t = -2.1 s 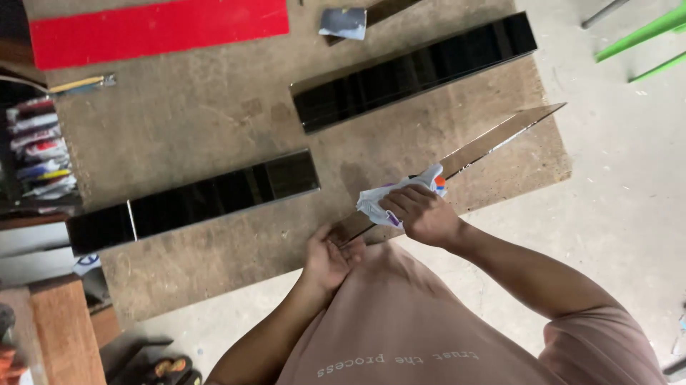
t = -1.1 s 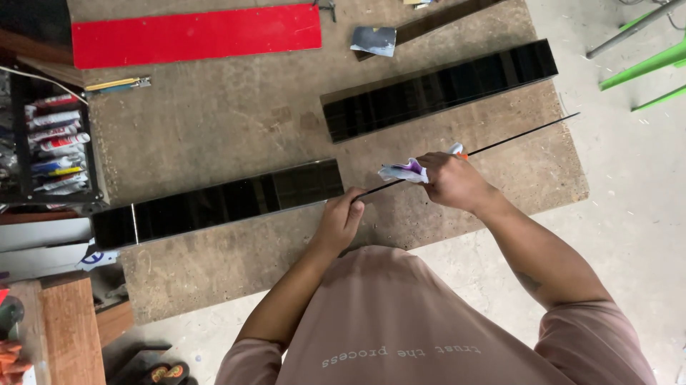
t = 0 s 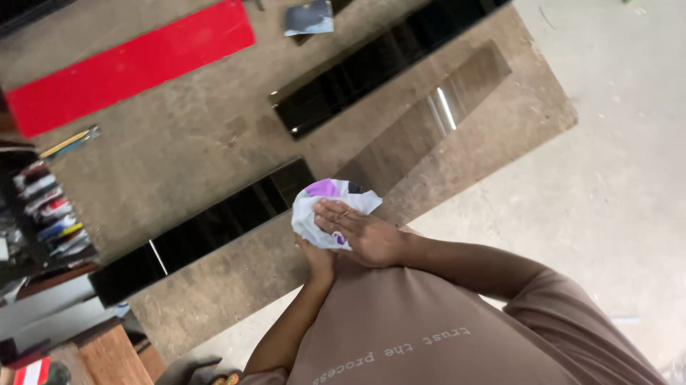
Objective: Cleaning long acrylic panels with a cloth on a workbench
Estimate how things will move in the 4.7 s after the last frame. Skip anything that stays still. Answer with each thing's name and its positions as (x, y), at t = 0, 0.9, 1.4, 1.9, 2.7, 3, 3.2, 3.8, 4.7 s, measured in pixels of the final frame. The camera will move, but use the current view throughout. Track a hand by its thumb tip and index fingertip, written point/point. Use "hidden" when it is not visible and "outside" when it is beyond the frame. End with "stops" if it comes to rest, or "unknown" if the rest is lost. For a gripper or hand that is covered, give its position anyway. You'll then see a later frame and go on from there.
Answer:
white and purple cloth: (330, 212) (482, 63) (474, 72) (498, 69) (336, 207) (361, 233) (400, 228) (437, 143) (437, 143)
long tinted acrylic panel: (407, 144) (408, 153) (410, 145) (411, 145) (404, 145) (402, 152) (402, 148) (483, 112) (432, 66)
left hand: (309, 208)/(326, 202) (304, 236)/(331, 234) (312, 229)/(325, 221) (306, 234)/(321, 228) (283, 223)/(302, 216) (292, 229)/(316, 221) (303, 218)/(316, 220) (368, 198)/(368, 185) (250, 131)/(268, 117)
right hand: (331, 248)/(320, 221) (458, 64)/(470, 47) (475, 72)/(472, 60) (482, 74)/(483, 61) (337, 243)/(320, 213) (370, 264)/(352, 250) (410, 232)/(399, 220) (542, 89)/(467, 112) (461, 63)/(458, 40)

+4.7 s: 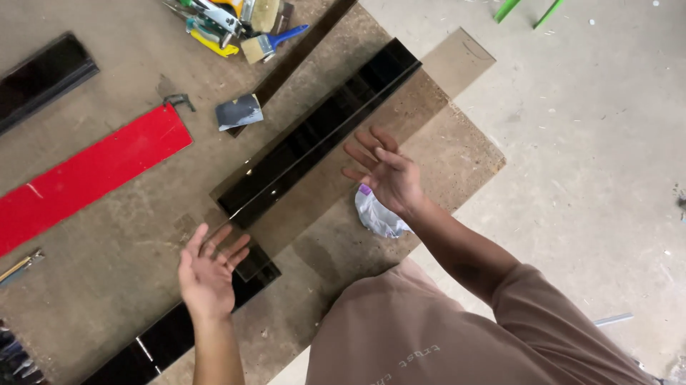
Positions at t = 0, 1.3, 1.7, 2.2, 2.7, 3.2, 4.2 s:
long tinted acrylic panel: (352, 157) (318, 129) (317, 126) (319, 120) (322, 122) (323, 123) (321, 129)
left hand: (185, 251)/(206, 228) (196, 192)/(190, 191) (203, 186)/(195, 187) (288, 198)/(274, 159) (281, 199)/(278, 153) (281, 197)/(276, 153) (202, 200)/(198, 202)
right hand: (377, 151)/(372, 129) (339, 136)/(327, 143) (374, 162)/(366, 166) (340, 151)/(306, 101) (349, 136)/(298, 116) (347, 137)/(299, 109) (397, 35)/(403, 34)

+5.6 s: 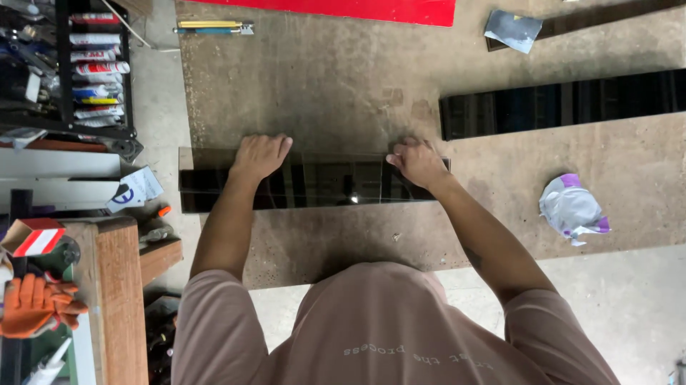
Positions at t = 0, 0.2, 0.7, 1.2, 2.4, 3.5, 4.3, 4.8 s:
white and purple cloth: (572, 209) (572, 209) (572, 209) (572, 209) (572, 205) (449, 199) (468, 210) (495, 219)
long tinted acrylic panel: (313, 176) (313, 177) (405, 212) (574, 247) (591, 201) (578, 203) (576, 213) (618, 222)
left hand: (289, 142)/(281, 145) (293, 139)/(277, 153) (319, 162)/(298, 178) (534, 183)/(501, 195) (462, 192)/(476, 192) (444, 189)/(484, 207) (441, 213)/(429, 210) (481, 236)/(482, 241)
right hand: (391, 158)/(397, 158) (389, 157)/(398, 157) (511, 281)/(478, 285) (564, 252)/(555, 237) (572, 207)/(561, 205) (441, 243)/(451, 195) (466, 232)/(464, 202) (485, 246)/(482, 215)

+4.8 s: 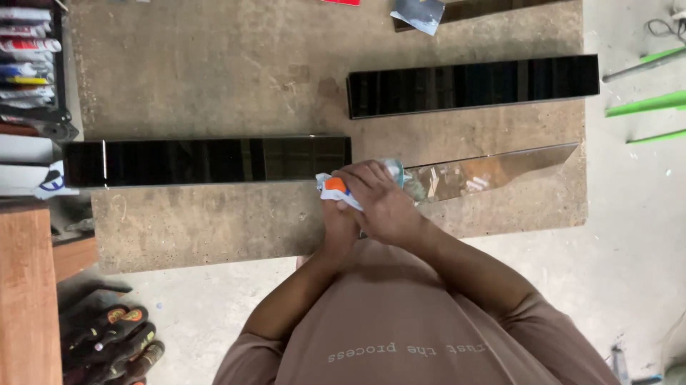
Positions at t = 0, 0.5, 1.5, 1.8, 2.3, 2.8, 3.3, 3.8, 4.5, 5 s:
white and purple cloth: (359, 183) (455, 162) (571, 159) (573, 154) (623, 159) (374, 184) (362, 195) (441, 179) (513, 172) (556, 176)
long tinted acrylic panel: (456, 178) (500, 180) (464, 176) (456, 172) (435, 183) (452, 173) (450, 175) (443, 183) (447, 178) (465, 184)
left hand: (364, 206)/(363, 210) (391, 209)/(392, 215) (372, 200)/(377, 190) (361, 194)/(362, 196) (324, 209)/(328, 197) (307, 166)/(333, 171) (314, 171)/(340, 166) (300, 187)/(346, 194) (332, 157)/(340, 184) (319, 182)/(333, 195)
right hand: (338, 207)/(338, 176) (432, 180)/(435, 158) (559, 155)/(551, 148) (573, 144)/(568, 148) (639, 161)/(629, 161) (351, 212)/(353, 180) (347, 219)/(334, 199) (421, 180)/(412, 170) (496, 182)/(501, 158) (536, 189)/(545, 163)

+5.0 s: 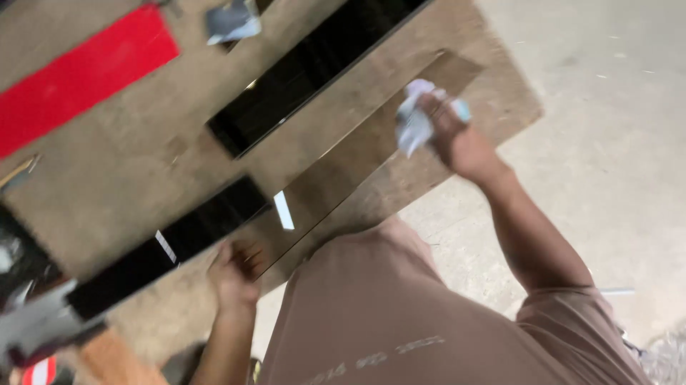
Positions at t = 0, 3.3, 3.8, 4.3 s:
white and purple cloth: (427, 115) (336, 191) (361, 153) (286, 257)
long tinted acrylic panel: (356, 166) (313, 214) (323, 203) (316, 209)
left hand: (227, 236)/(249, 237) (223, 311)/(237, 312) (232, 304)/(241, 306) (200, 320)/(236, 304)
right hand: (427, 132)/(420, 101) (330, 182)/(321, 182) (356, 136)/(346, 129) (288, 276)/(261, 252)

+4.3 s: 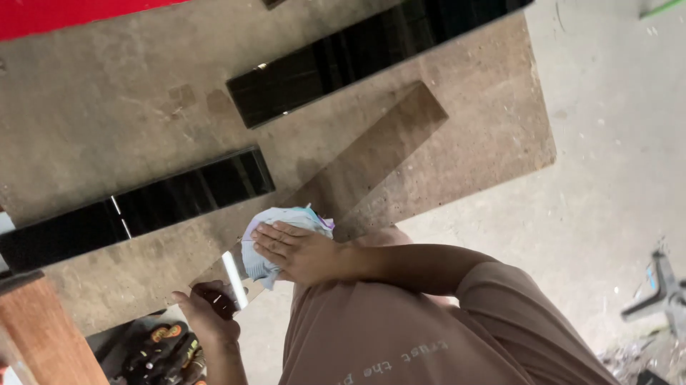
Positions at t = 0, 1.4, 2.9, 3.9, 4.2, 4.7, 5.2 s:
white and purple cloth: (283, 242) (456, 141) stops
long tinted acrylic panel: (325, 199) (326, 191) (391, 29) (394, 24) (402, 24) (387, 34) (393, 40)
left hand: (175, 292)/(217, 282) (209, 255)/(225, 257) (227, 74)/(222, 72) (317, 101)/(324, 43) (257, 61)/(227, 32) (222, 56)/(225, 80) (131, 156)/(124, 154)
right hand: (284, 262)/(262, 232) (448, 129)/(465, 110) outside (466, 44)/outside outside outside (361, 89)/(345, 85)

